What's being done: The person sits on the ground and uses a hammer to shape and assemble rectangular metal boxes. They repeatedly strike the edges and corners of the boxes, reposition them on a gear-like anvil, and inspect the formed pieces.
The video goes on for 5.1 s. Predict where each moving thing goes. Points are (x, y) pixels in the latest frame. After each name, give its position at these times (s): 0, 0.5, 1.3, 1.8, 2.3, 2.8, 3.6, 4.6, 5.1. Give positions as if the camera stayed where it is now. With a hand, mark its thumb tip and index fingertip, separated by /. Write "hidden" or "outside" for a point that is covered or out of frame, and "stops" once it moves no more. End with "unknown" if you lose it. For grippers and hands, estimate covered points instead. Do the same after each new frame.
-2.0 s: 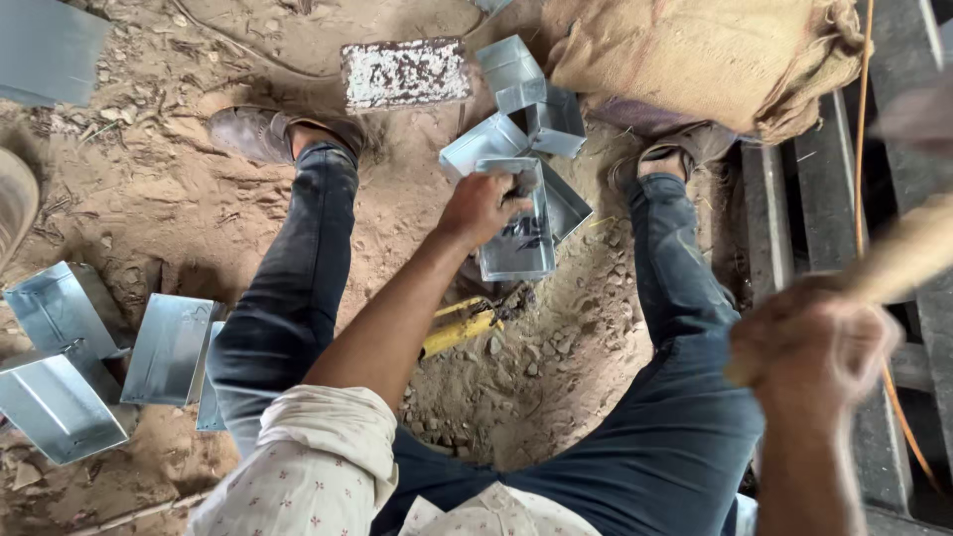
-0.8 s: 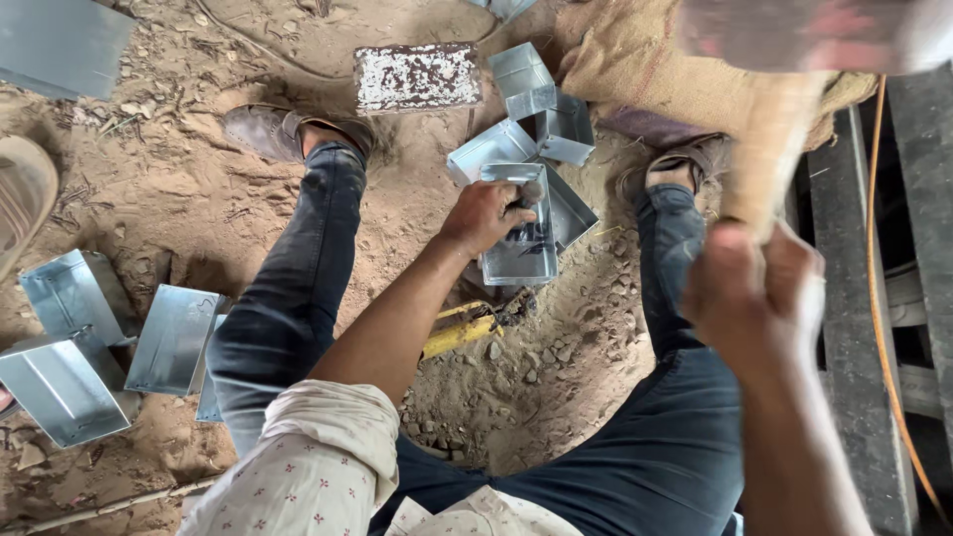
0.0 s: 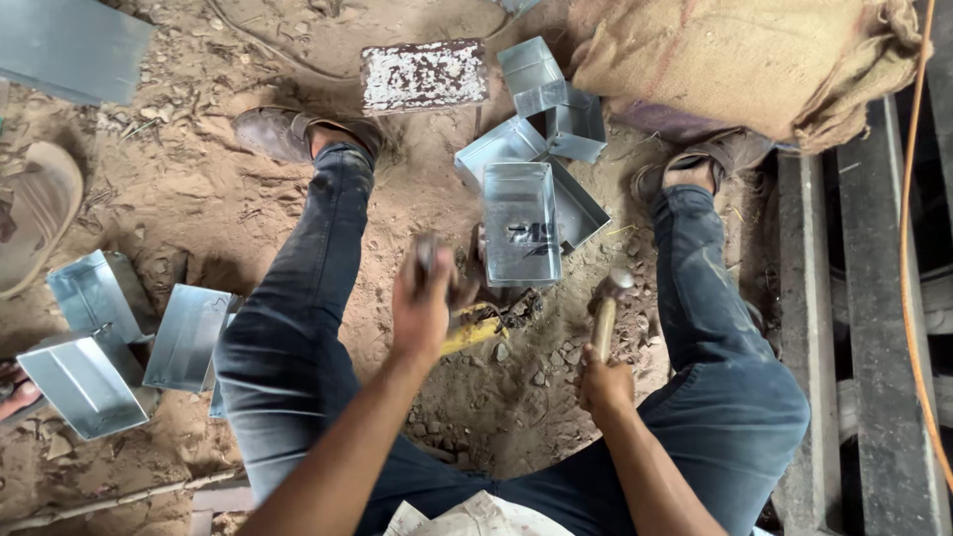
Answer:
wooden-handled hammer: (605, 328) (568, 385) stops
dark metal chisel: (426, 268) (494, 386) (495, 415) (499, 401) stops
metal box with black logo: (521, 223) (521, 223) (533, 217) (503, 260) (479, 273) (476, 273) (492, 278) (536, 241) (604, 232)
left hand: (445, 261)/(448, 251) (518, 388)/(507, 387) (523, 374)/(524, 387) (410, 254)/(474, 242) (402, 273)/(453, 254) (399, 272)/(451, 256) (419, 278)/(469, 256) (414, 276)/(452, 270) (417, 278)/(453, 269)
right hand: (586, 344)/(584, 364) (580, 283)/(579, 286) (569, 279)/(565, 251) (559, 306)/(544, 283) (543, 304)/(535, 282) (543, 303)/(533, 280) (573, 285)/(496, 293) (614, 286)/(555, 256) (644, 267)/(563, 251)

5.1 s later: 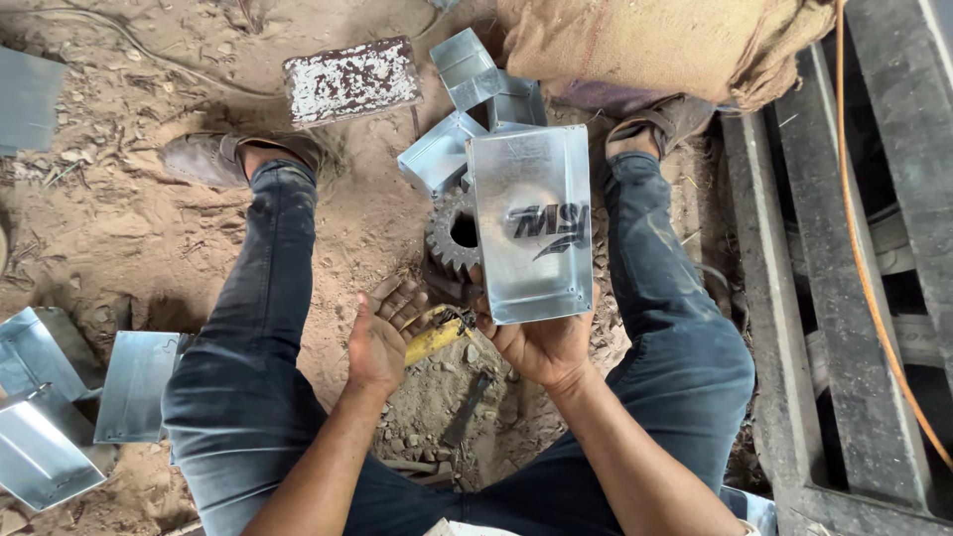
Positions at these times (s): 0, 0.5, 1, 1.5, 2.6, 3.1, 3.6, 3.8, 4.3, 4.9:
metal box with black logo: (532, 225) (535, 214) (526, 224) (515, 225) (515, 223) (515, 218) (437, 256) (460, 257) (533, 203) (549, 181)
left hand: (358, 295)/(397, 279) (360, 294)/(398, 279) (362, 286)/(403, 272) (366, 287)/(408, 274) (368, 288)/(409, 274) (349, 287)/(401, 264) (417, 309)/(423, 306) (426, 310)/(433, 308) (425, 314)/(430, 307) (441, 324)/(448, 326)
right hand: (576, 255)/(490, 250) (589, 252)/(498, 245) (582, 255)/(496, 249) (573, 258)/(488, 254) (579, 259)/(488, 256) (580, 255)/(489, 256) (519, 276)/(459, 282) (529, 275)/(474, 286) (595, 242)/(536, 248) (599, 195)/(585, 204)

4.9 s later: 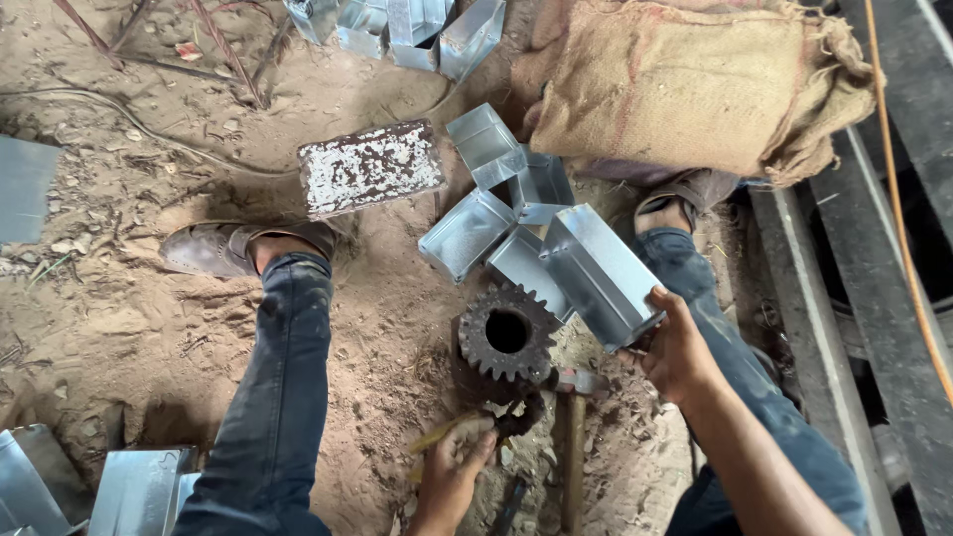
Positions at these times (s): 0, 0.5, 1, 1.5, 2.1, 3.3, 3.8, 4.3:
metal box with black logo: (603, 277) (525, 160) (531, 173) (531, 173) (531, 173) (491, 167) (372, 259) outside
left hand: (490, 436)/(493, 431) (487, 435)/(486, 437) (491, 429)/(490, 424) (498, 444)/(492, 429) (482, 426)/(482, 417) (461, 386)/(465, 381) (459, 380)/(464, 377) unknown
right hand: (659, 292)/(637, 295) (543, 209)/(564, 167) (607, 285)/(615, 242) (570, 388)/(570, 357) (578, 378)/(579, 353) (506, 173)/(500, 174) (405, 227)/(373, 272) (436, 84)/(413, 107)

